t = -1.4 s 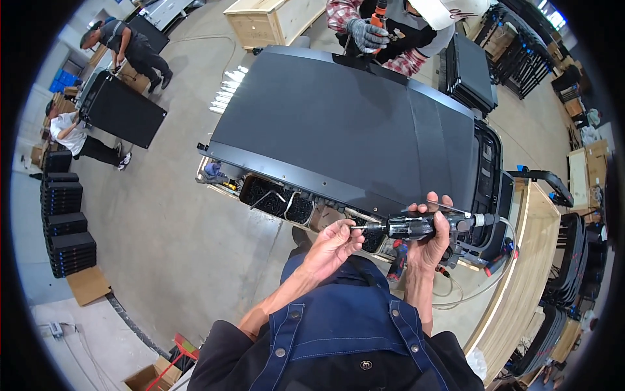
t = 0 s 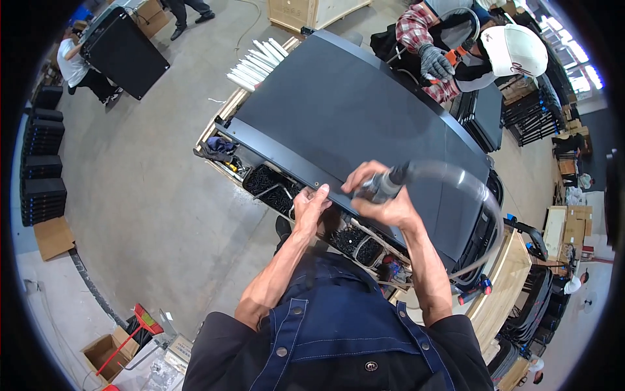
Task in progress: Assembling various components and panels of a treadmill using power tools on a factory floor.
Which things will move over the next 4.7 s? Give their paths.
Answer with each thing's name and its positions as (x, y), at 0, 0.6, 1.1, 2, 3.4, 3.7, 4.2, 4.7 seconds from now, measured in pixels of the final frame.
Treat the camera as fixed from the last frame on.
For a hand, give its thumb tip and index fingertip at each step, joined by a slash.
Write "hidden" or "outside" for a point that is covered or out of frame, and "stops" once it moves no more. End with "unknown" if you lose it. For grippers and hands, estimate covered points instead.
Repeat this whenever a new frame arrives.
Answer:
black pneumatic rivet gun with clear hose: (379, 188) (394, 221) (382, 196) (387, 201) (387, 201) (387, 201) (384, 204) (374, 185)
small flat metal strip: hidden hidden hidden hidden (342, 260) (342, 254) (311, 245) (329, 232)
left hand: (325, 186)/(325, 186) (327, 187)/(326, 187) (326, 190)/(325, 192) (267, 212)/(272, 208) (342, 261)/(340, 254) (338, 255)/(338, 247) (334, 219)/(332, 223) (356, 202)/(355, 206)
right hand: (355, 207)/(350, 188) (364, 220)/(374, 198) (360, 200)/(377, 174) (304, 223)/(304, 218) (355, 260)/(349, 256) (351, 253)/(346, 251) (371, 224)/(393, 197) (360, 206)/(389, 180)

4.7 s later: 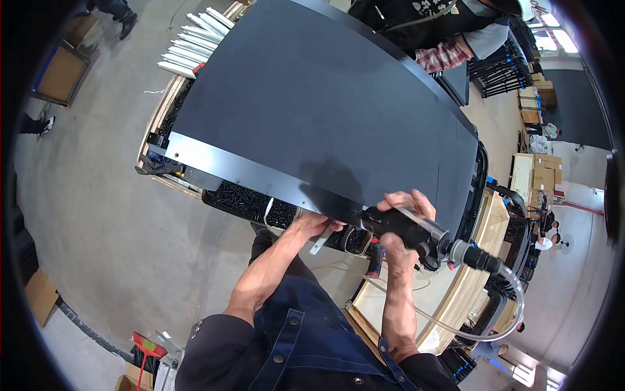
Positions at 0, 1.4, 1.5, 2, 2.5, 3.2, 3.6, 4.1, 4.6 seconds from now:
black pneumatic rivet gun with clear hose: (410, 233) (413, 226) (403, 230) (454, 238) (452, 328) (468, 290) (462, 274) (427, 269) (427, 264)
left hand: (347, 201)/(345, 206) (330, 213)/(331, 214) (313, 212)/(311, 211) (284, 202)/(284, 196) (309, 186)/(316, 187) (275, 293)/(273, 300) (302, 263)/(298, 265) (293, 285)/(289, 286) (301, 275)/(294, 277)
right hand: (374, 235)/(406, 197) (382, 218)/(408, 184) (373, 209)/(399, 189) (453, 227)/(471, 207) (458, 317)/(455, 318) (461, 286)/(465, 282) (457, 272)/(461, 270) (422, 266)/(424, 266) (424, 269)/(425, 270)

